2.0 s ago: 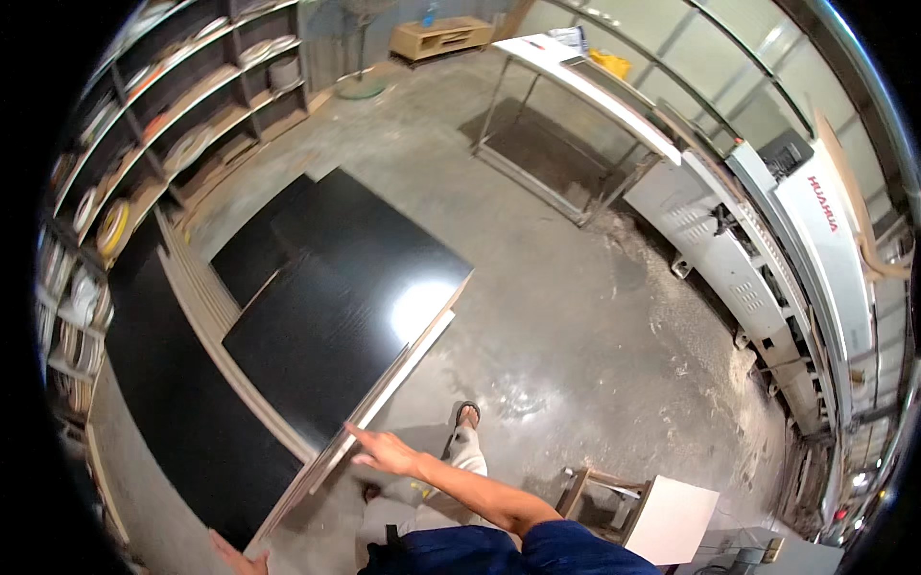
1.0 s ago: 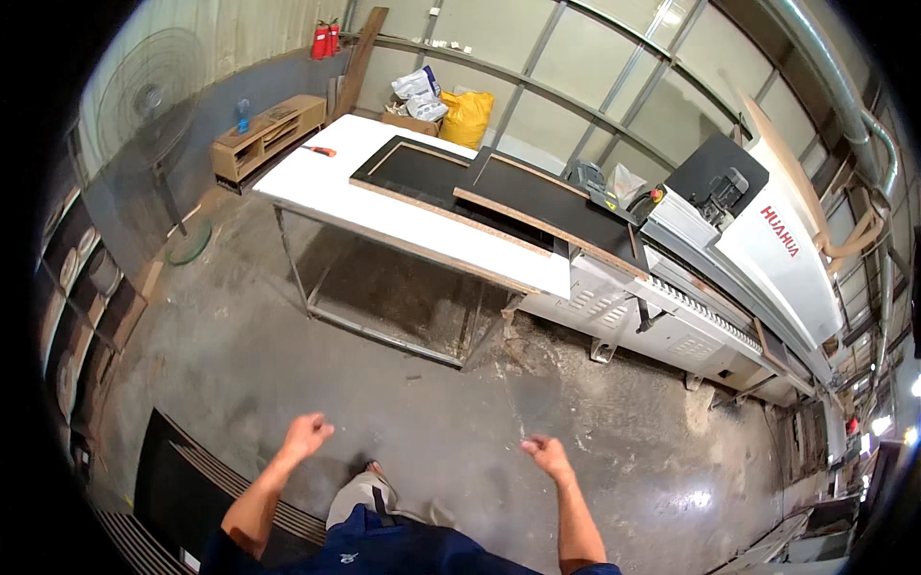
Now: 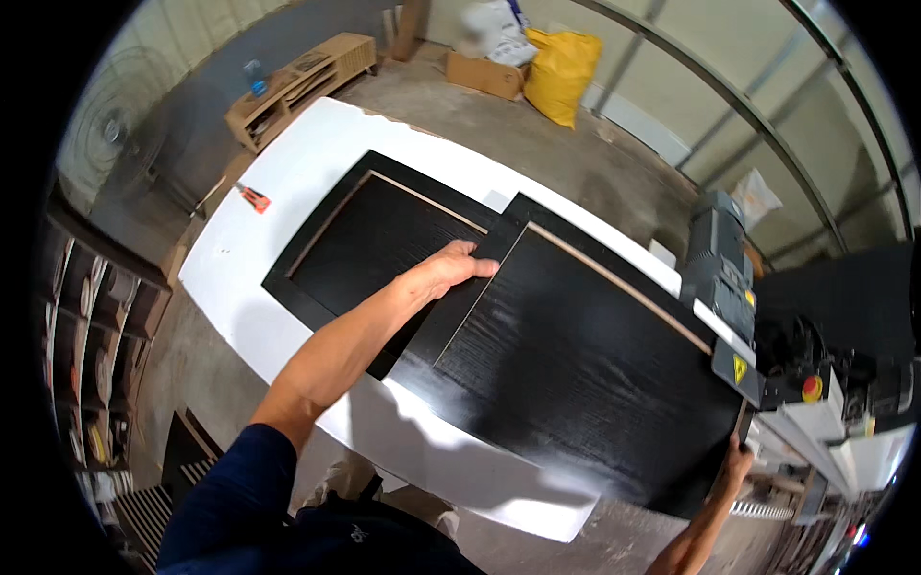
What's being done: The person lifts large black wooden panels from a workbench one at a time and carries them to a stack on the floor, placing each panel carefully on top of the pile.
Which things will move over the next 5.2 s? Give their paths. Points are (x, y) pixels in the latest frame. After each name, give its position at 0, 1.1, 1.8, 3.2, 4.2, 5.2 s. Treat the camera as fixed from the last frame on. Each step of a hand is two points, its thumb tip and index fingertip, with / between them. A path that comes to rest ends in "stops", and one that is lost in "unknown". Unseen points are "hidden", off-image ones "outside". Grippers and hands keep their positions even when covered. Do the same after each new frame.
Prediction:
black wood-grain panel: (576, 359) (458, 299) (478, 315) (463, 300) (333, 512) outside
left hand: (501, 268)/(478, 251) (256, 209)/(267, 195) (277, 287)/(289, 241) (305, 249)/(310, 242) (223, 469)/(229, 468) unknown
right hand: (733, 434)/(735, 443) (614, 441)/(636, 426) (566, 474)/(611, 460) (618, 438)/(615, 442) (546, 528)/(548, 506) outside

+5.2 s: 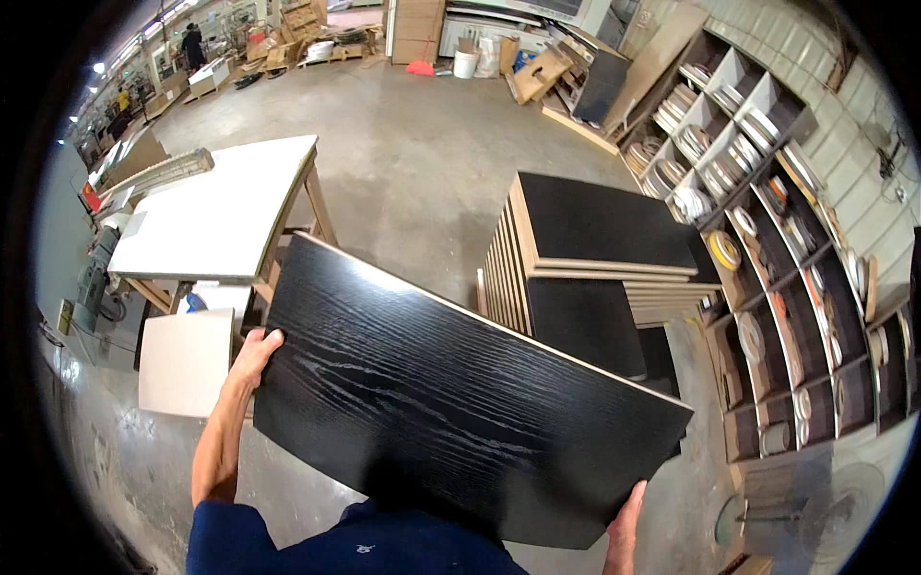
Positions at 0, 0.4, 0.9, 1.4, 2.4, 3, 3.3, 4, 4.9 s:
black wood-grain panel: (460, 410) (437, 230) (471, 150) (529, 147) (604, 197) (615, 218) (631, 234) (641, 222) (637, 197)
left hand: (281, 333)/(288, 339) (262, 237)/(266, 249) (359, 127)/(350, 141) (529, 119)/(521, 131) (650, 199)/(649, 205) (633, 199)/(626, 205) (649, 219)/(643, 223) (656, 216)/(665, 219) (659, 224)/(669, 229)
right hand: (645, 482)/(631, 476) (607, 295)/(602, 320) (576, 243)/(574, 278) (525, 307)/(516, 332) (468, 237)/(446, 262) (465, 246)/(444, 270) (483, 254)/(452, 277) (484, 238)/(469, 257) (496, 197)/(489, 208)

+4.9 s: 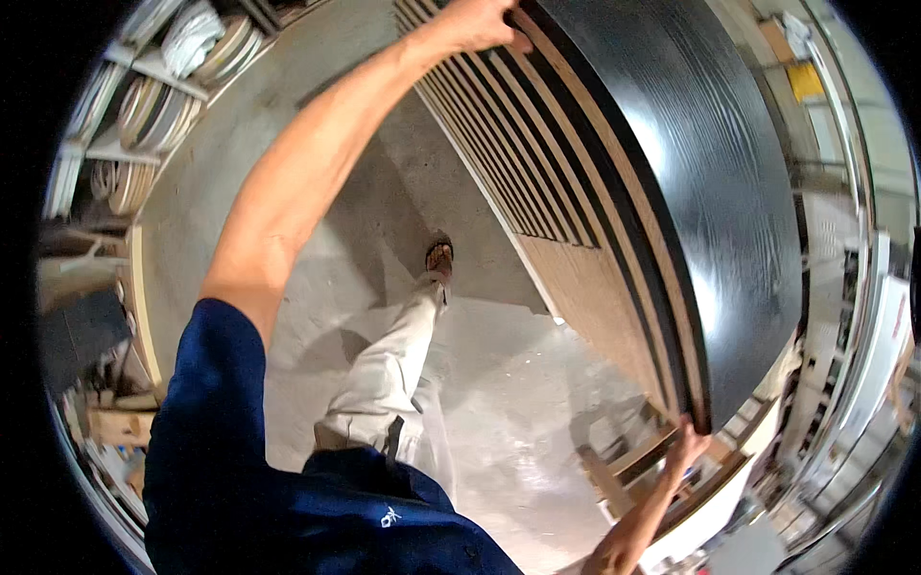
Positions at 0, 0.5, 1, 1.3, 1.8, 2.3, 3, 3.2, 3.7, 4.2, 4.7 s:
black wood-grain panel: (698, 187) (721, 244) (774, 202) (765, 211) (745, 248) (737, 270) (795, 267) (795, 267) (771, 270) (764, 285) (740, 299)
left hand: (543, 49)/(542, 21) (522, 32)/(525, 20) outside (567, 12)/(533, 19) (525, 3)/outside (717, 246)/(730, 212) (744, 330)/(746, 312) (754, 335)/(762, 303) (656, 425)/(624, 435) (659, 425)/(633, 432) (647, 424)/(630, 438)
right hand: (690, 421)/(698, 413) (688, 422)/(693, 420) (718, 443)/(710, 423) (719, 422)/(699, 409) (698, 419)/(681, 405) (658, 440)/(644, 426) (744, 381)/(737, 383) (765, 352)/(757, 355) (765, 331)/(754, 312) (765, 331)/(756, 317) (746, 327)/(753, 299)

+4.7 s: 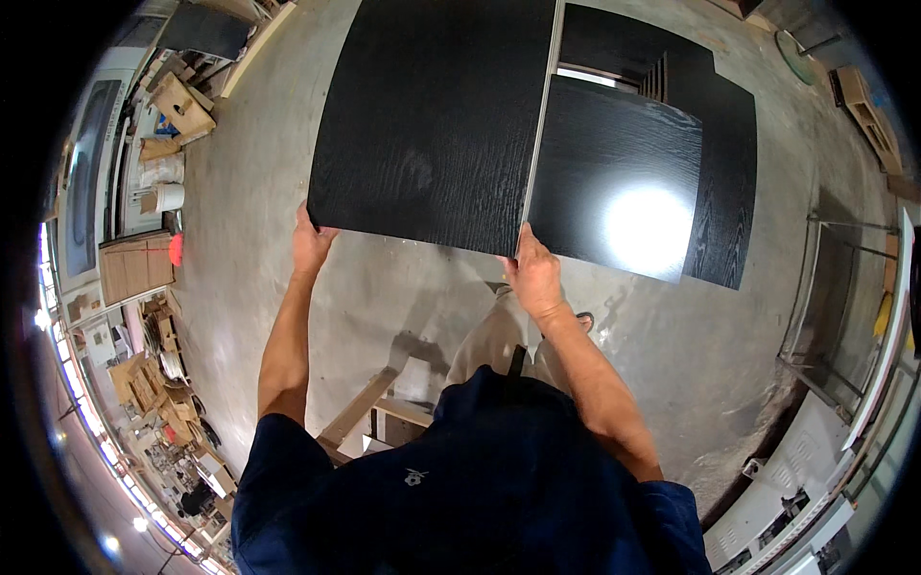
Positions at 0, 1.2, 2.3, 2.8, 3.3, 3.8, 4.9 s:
black wood-grain panel: (432, 122) (425, 54) stops
black wood-grain panel: (870, 428) (870, 428) (870, 428) (867, 414) (897, 371) (902, 372) (881, 342)
black wood-grain panel: (898, 342) (898, 342) (898, 342) (898, 342) (898, 342) (898, 342) (913, 292)
left hand: (340, 224)/(313, 197) (403, 286)/(404, 291) (876, 334)/(874, 331) (895, 374)/(893, 362) unknown
right hand: (506, 259)/(528, 224) (574, 306)/(578, 293) (807, 478)/(804, 477) (825, 495)/(815, 503) (856, 445)/(850, 454) (863, 453)/(863, 452) (846, 412)/(834, 414)

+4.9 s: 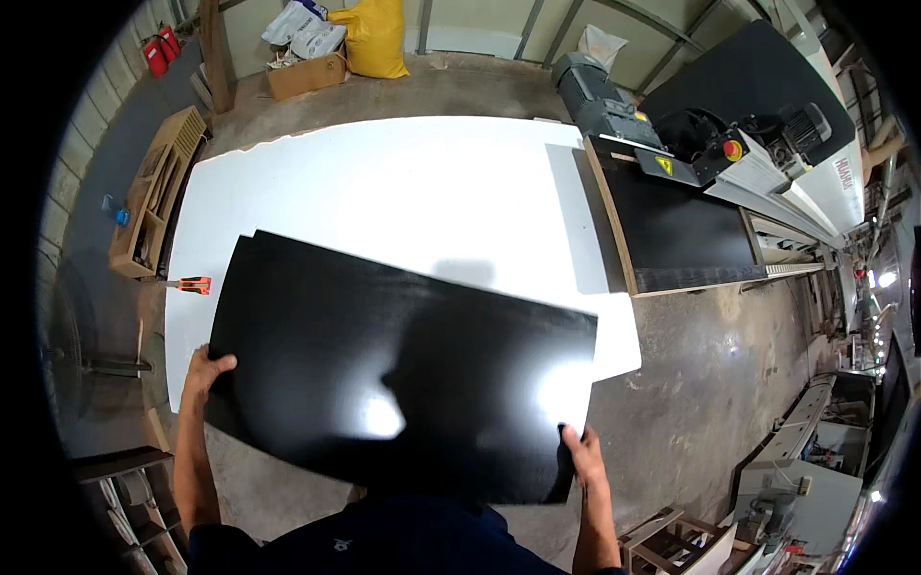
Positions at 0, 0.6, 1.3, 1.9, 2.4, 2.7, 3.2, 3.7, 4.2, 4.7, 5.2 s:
black wood-grain panel: (403, 374) (400, 427) (419, 407) (393, 364) outside outside outside outside outside hidden hidden
black wood-grain panel: (242, 266) (359, 276) (421, 277) (400, 266) (305, 552) outside hidden hidden hidden hidden hidden
left hand: (237, 362)/(227, 344) (163, 331)/(172, 304) (148, 356)/(145, 318) (164, 347)/(175, 312) outside outside outside outside unknown
right hand: (568, 425)/(571, 421) (628, 403)/(627, 391) (667, 360)/(666, 324) (683, 351)/(671, 317) (476, 362)/(443, 330) (386, 567)/(363, 528) outside outside outside outside outside

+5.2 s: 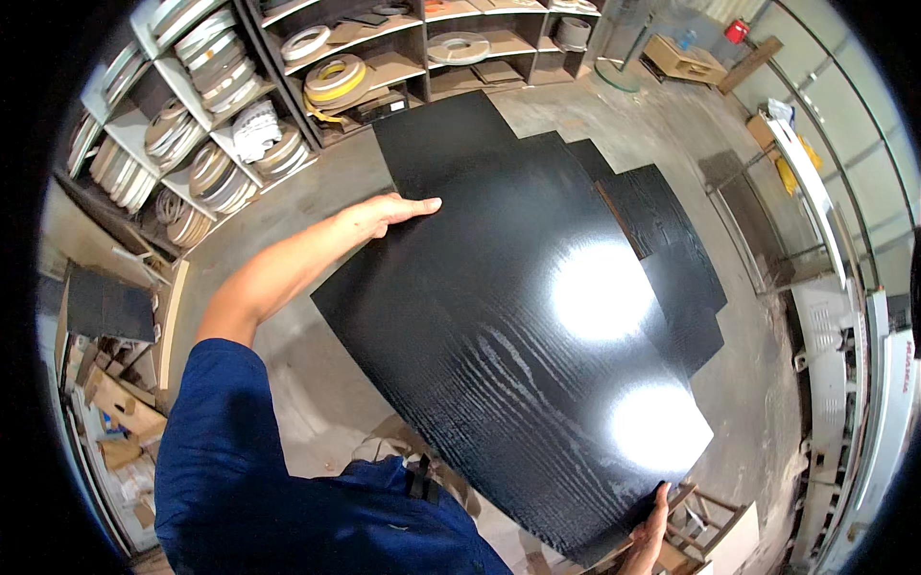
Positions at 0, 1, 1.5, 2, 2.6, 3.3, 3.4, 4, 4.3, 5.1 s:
black wood-grain panel: (511, 352) (534, 318) (565, 317) (561, 320) (537, 285) (563, 296) (552, 291) (568, 322) (582, 334) (625, 344)
left hand: (441, 203)/(433, 226) (386, 207)/(394, 189) (412, 176)/(416, 162) (415, 172)/(417, 160) (414, 178)/(409, 164) (405, 178)/(413, 168) (407, 164)/(418, 167) (420, 157)/(421, 172) (413, 157)/(410, 135) (665, 400)/(661, 388)
right hand: (670, 483)/(650, 477) (585, 514)/(592, 513) (576, 508)/(577, 512) (576, 509)/(575, 510) (578, 528)/(589, 522) (566, 524)/(576, 521) (575, 521)/(579, 514) (605, 511)/(588, 504) (583, 505)/(564, 502) (644, 518)/(633, 512)

